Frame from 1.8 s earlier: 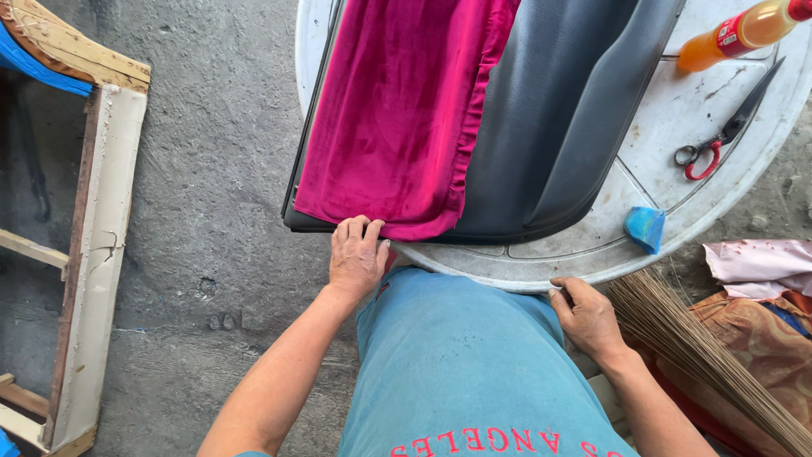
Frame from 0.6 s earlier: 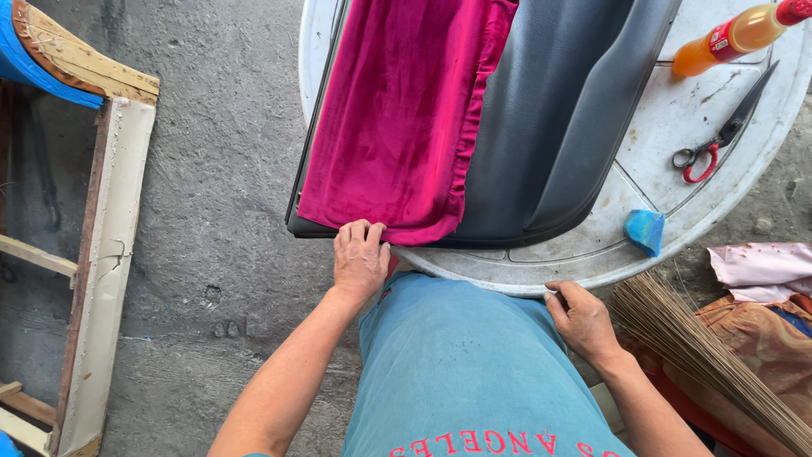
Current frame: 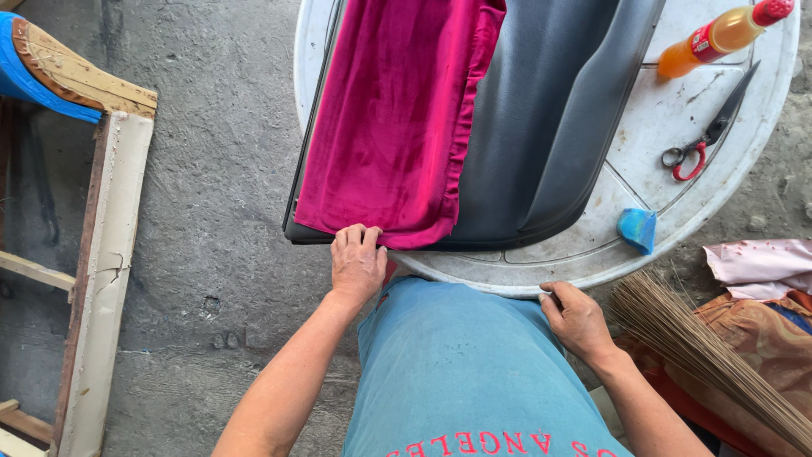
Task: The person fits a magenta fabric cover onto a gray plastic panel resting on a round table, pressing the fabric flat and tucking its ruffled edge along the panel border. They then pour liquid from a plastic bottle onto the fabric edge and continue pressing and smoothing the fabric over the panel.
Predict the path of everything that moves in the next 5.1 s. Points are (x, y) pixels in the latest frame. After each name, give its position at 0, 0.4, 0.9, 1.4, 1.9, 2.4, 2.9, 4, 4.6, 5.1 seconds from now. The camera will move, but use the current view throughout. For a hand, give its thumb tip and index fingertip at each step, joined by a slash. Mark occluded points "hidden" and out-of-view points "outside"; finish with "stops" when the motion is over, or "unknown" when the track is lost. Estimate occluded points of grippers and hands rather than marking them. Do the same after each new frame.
magenta fabric cover: (396, 108) (392, 109) (388, 101) (393, 96) (395, 98) (396, 103) (379, 80) (381, 68) (376, 64) (375, 64)
left hand: (384, 251)/(379, 231) (382, 252)/(375, 230) (410, 149)/(405, 148) (444, 79)/(427, 72) (440, 74)/(424, 56) (449, 34)/(430, 24) (445, 61)/(428, 33) outside outside outside
right hand: (542, 299)/(543, 288) (538, 302)/(538, 292) (523, 301)/(522, 290) (520, 291)/(520, 281) (509, 297)/(508, 285) (510, 302)/(510, 292) (505, 295)/(505, 283) (498, 318)/(502, 307) (506, 313)/(510, 301) (512, 316)/(516, 305)

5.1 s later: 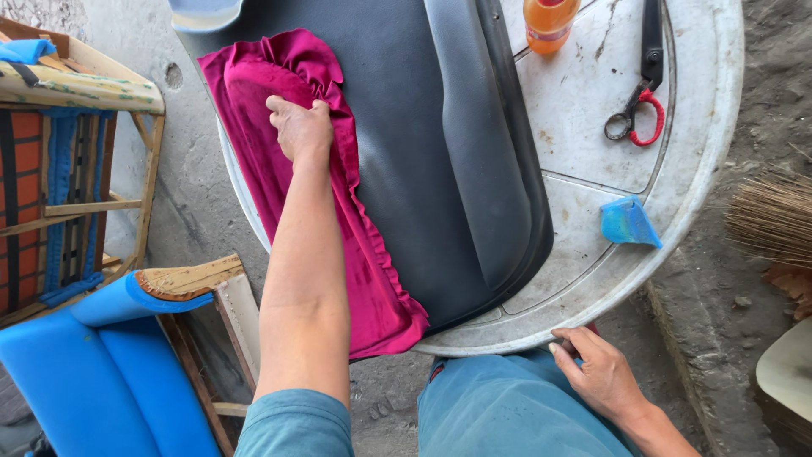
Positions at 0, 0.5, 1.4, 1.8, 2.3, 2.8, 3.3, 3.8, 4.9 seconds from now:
magenta fabric cover: (304, 193) (304, 191) (305, 202) (330, 237) (339, 248) (347, 259) (362, 260) (373, 257) (363, 246)
left hand: (319, 100)/(277, 101) (319, 99)/(275, 94) (338, 161)/(315, 144) (390, 257)/(365, 241) (420, 300)/(399, 288) (421, 305)/(403, 297) (405, 317)/(395, 312) (370, 338)/(360, 331) (354, 336)/(335, 323)
right hand: (555, 350)/(556, 334) (554, 352)/(554, 335) (561, 351)/(561, 335) (566, 358)/(565, 341) (548, 359)/(543, 340) (546, 351)/(541, 332) (558, 350)/(552, 327) (552, 350)/(546, 327) (381, 328)/(372, 313)

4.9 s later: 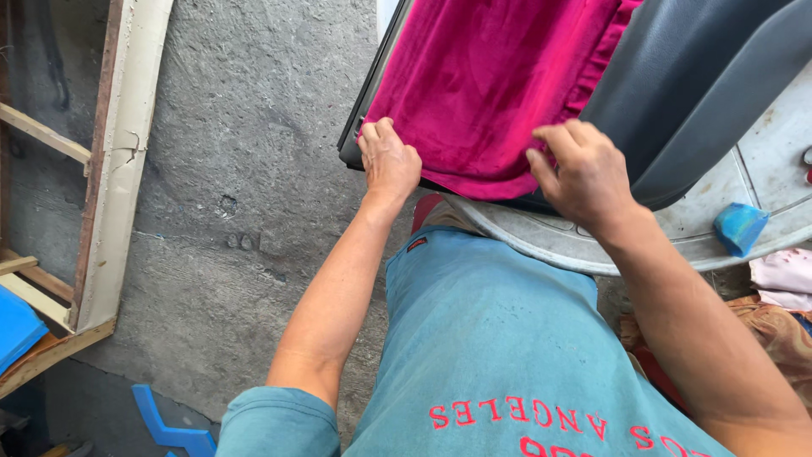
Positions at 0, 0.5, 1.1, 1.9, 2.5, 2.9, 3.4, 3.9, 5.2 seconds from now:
magenta fabric cover: (495, 74) (513, 56) (520, 33) (549, 2) (516, 37) (517, 38) (532, 25) (553, 43) (532, 22)
left hand: (401, 148)/(388, 121) (443, 116)/(423, 76) (462, 56)/(441, 28) outside (434, 91)/(422, 74) (403, 146)/(394, 130) (401, 179)/(403, 137) (355, 176)/(387, 155) outside
right hand: (531, 156)/(538, 137) (533, 125)/(545, 100) (522, 130)/(536, 113) (523, 132)/(534, 117) (531, 124)/(541, 110) (536, 102)/(549, 88) (425, 137)/(450, 107) (494, 67)/(538, 46) outside

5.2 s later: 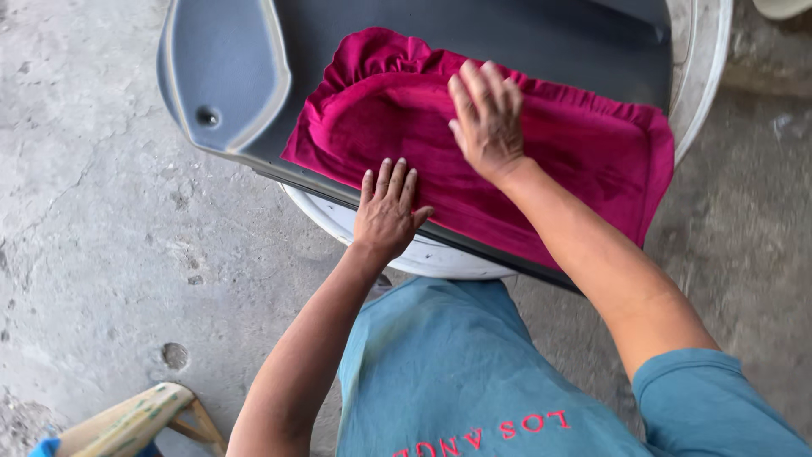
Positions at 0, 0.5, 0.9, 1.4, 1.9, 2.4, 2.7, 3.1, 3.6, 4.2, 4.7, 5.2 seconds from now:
magenta fabric cover: (476, 159) (478, 158) (475, 162) (478, 161) (464, 153) (447, 130) (441, 135) (426, 130) (423, 130) (410, 127) (415, 129) (436, 127)
left hand: (432, 208)/(413, 168) (452, 183)/(450, 134) (429, 173)/(423, 131) (410, 217)/(401, 173) (394, 184)/(372, 142) (318, 148)/(290, 125) (330, 148)/(315, 137) (334, 139)/(319, 120) (332, 150)/(327, 132) (349, 164)/(340, 142) (344, 142)/(336, 149) (349, 135)/(334, 156)
right hand: (445, 121)/(446, 71) (467, 138)/(458, 97) (452, 122)/(449, 88) (411, 124)/(416, 101) (400, 128)/(379, 104) (360, 114)/(343, 78) (347, 127)/(343, 119) (345, 121)/(342, 115) (344, 120)/(329, 123) (366, 123)/(338, 117) (335, 116)/(341, 113) (339, 123)/(349, 115)

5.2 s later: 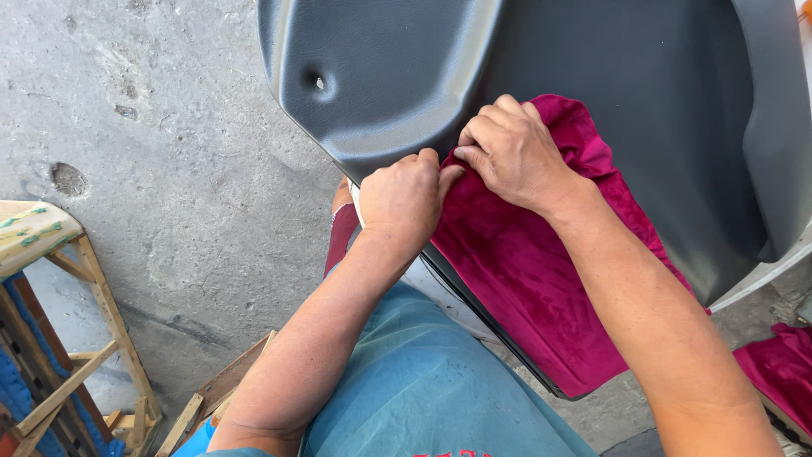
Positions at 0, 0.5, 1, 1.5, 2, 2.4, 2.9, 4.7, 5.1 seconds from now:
magenta fabric cover: (558, 244) (561, 250) (567, 252) (565, 254) (566, 255) (558, 262) (577, 266) (560, 247) (561, 253)
plastic bottle of orange liquid with red cap: (806, 13) (806, 13) (806, 13) (806, 13) (806, 13) (806, 13) (806, 13) hidden (777, 38)
left hand: (459, 171)/(427, 178) (457, 162)/(419, 170) (442, 148)/(419, 157) (435, 153)/(414, 165) (440, 154)/(418, 159) (445, 193)/(444, 186) (443, 221)/(462, 181) (477, 247)/(483, 201) (448, 212)/(456, 187)
right hand: (457, 151)/(473, 151) (451, 148)/(466, 147) (448, 213)/(452, 173) (446, 203)/(452, 148) (463, 188)/(467, 141) (501, 147)/(498, 149) (513, 182)/(503, 170) unknown

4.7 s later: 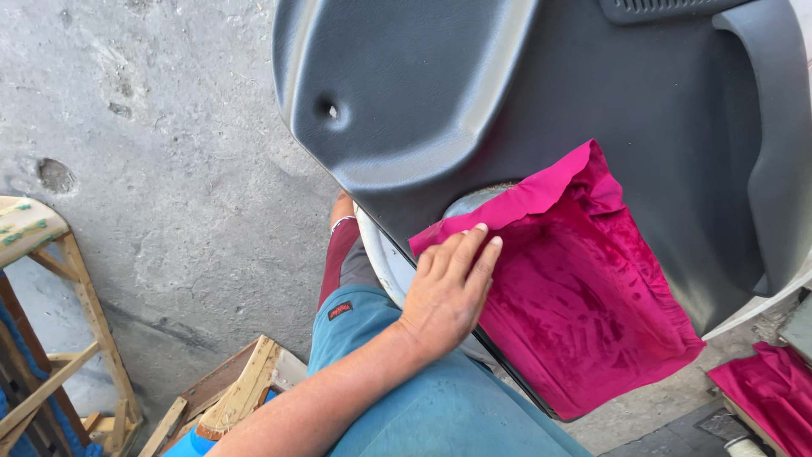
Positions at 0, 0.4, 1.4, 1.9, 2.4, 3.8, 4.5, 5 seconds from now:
magenta fabric cover: (571, 286) (571, 291) (555, 295) (544, 291) (547, 290) (546, 292) (562, 289) (550, 294)
plastic bottle of orange liquid with red cap: hidden (799, 100) (571, 135) (497, 162) (475, 175) (499, 163) (426, 244) (558, 157)
left hand: (485, 278)/(494, 234) (457, 242)/(467, 219) (464, 215)/(473, 228) (472, 224)/(483, 233) (472, 223)/(483, 231) (466, 222)/(482, 229) (476, 236)/(476, 229) (468, 222)/(485, 230)

